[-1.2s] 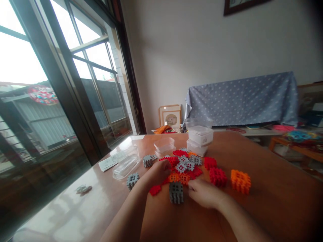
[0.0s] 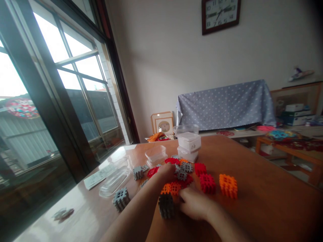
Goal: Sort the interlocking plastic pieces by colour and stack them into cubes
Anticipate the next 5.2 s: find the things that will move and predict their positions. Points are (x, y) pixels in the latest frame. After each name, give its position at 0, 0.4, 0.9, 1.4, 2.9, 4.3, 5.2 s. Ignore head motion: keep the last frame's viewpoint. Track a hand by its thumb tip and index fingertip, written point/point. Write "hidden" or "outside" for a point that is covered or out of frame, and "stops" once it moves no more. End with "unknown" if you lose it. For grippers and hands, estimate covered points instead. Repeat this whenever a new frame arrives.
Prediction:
grey interlocking flat piece: (177, 169) (176, 169) (168, 171) (164, 183) (164, 200) stops
grey interlocking flat piece: (182, 176) (182, 176) hidden hidden (182, 176) (169, 173) (166, 187)
left hand: (177, 179)/(175, 176) (172, 174)/(173, 172) (162, 168)/(158, 165) (159, 178)/(155, 176) (152, 180)/(152, 178) (162, 180)/(161, 179) (157, 186)/(157, 185)
right hand: (179, 204)/(181, 207) (180, 204)/(183, 208) (180, 178)/(179, 179) (170, 192)/(168, 174) (184, 181)/(181, 171) (172, 175)/(173, 177) (169, 197)/(168, 178)

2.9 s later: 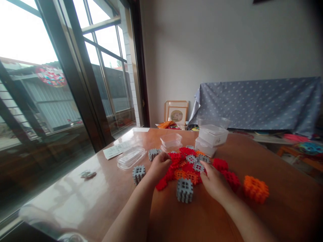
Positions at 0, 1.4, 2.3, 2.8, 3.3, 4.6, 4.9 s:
grey interlocking flat piece: (199, 167) (190, 161) (186, 174) (185, 182) stops
left hand: (171, 163)/(171, 162) (185, 166)/(183, 165) (180, 171)/(179, 169) (180, 170)/(178, 172) (178, 174)/(177, 177) (177, 179)/(180, 178) (177, 178)/(179, 178)
right hand: (203, 172)/(199, 161) (196, 164)/(195, 166) (191, 184)/(189, 166) (191, 191)/(188, 176) (192, 195)/(190, 182) (192, 204)/(196, 199) (193, 199)/(198, 198)

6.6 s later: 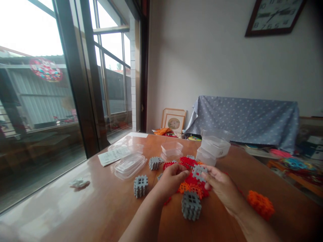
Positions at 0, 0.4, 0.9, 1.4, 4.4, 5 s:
grey interlocking flat piece: (199, 173) (196, 177) (196, 183) (193, 197) stops
left hand: (190, 174)/(187, 176) (195, 176)/(191, 180) (191, 173)/(188, 180) (187, 169)/(184, 178) (184, 166)/(180, 173) (184, 168)/(181, 174)
right hand: (203, 172)/(199, 168) (199, 183)/(196, 167) (200, 193)/(196, 177) (201, 211)/(193, 189) unknown

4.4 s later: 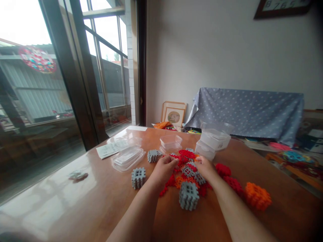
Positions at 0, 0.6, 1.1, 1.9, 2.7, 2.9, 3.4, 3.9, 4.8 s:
grey interlocking flat piece: (189, 172) (186, 169) (187, 167) (197, 169) (198, 172) (198, 176) (197, 174) (192, 187) (192, 188)
grey interlocking flat piece: (200, 178) (200, 178) (200, 178) (200, 178) (200, 178) (200, 178) (200, 178) (200, 178) (200, 169)
left hand: (181, 159)/(178, 165) (181, 160)/(178, 166) (182, 160)/(178, 166) (196, 167)/(193, 167) (193, 172)/(188, 169) (194, 174)/(189, 171) (194, 171)/(187, 169) (188, 162)/(184, 167) (189, 164)/(183, 168)

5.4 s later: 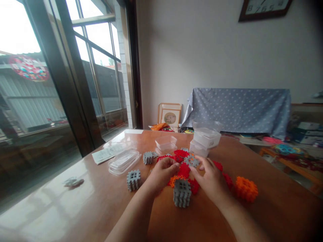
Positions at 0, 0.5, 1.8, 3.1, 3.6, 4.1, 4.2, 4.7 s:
grey interlocking flat piece: (191, 161) (181, 165) (181, 185) hidden hidden hidden hidden hidden
stack of grey interlocking pieces: hidden hidden hidden (184, 197) (184, 198) (184, 195) (184, 191) (182, 190)
left hand: (182, 164)/(178, 169) (180, 162)/(180, 167) (181, 171)/(178, 172) (165, 178)/(177, 174) (171, 182)/(189, 182) (186, 198)/(176, 178) (187, 210)/(171, 176) (182, 214)/(174, 173)
right hand: (194, 167)/(195, 158) (193, 169)/(191, 160) (185, 180)/(185, 177) unknown

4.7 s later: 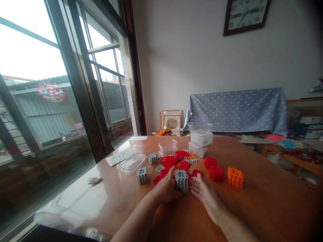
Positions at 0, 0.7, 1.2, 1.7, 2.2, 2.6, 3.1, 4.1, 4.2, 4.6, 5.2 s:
stack of grey interlocking pieces: (181, 179) (182, 179) (181, 179) (181, 179) (181, 179) (181, 179) (181, 179) (161, 164) (155, 165) (141, 169) (140, 170)
left hand: (181, 197)/(175, 167) (182, 196)/(174, 167) (180, 196)/(173, 168) (180, 195)/(173, 168) (179, 197)/(174, 170) (180, 196)/(175, 173) (179, 196)/(176, 173) (153, 182)/(154, 179) (137, 176)/(139, 173) (124, 169)/(134, 166) (125, 167)/(140, 162)
right hand: (201, 175)/(190, 177) (185, 187)/(181, 161) (185, 193)/(175, 164) (184, 190)/(174, 165) (184, 192)/(175, 164) (184, 191)/(176, 165) (184, 190)/(177, 177) (161, 173)/(157, 162) (156, 174)/(152, 164) (143, 176)/(139, 166) (143, 177)/(140, 170)

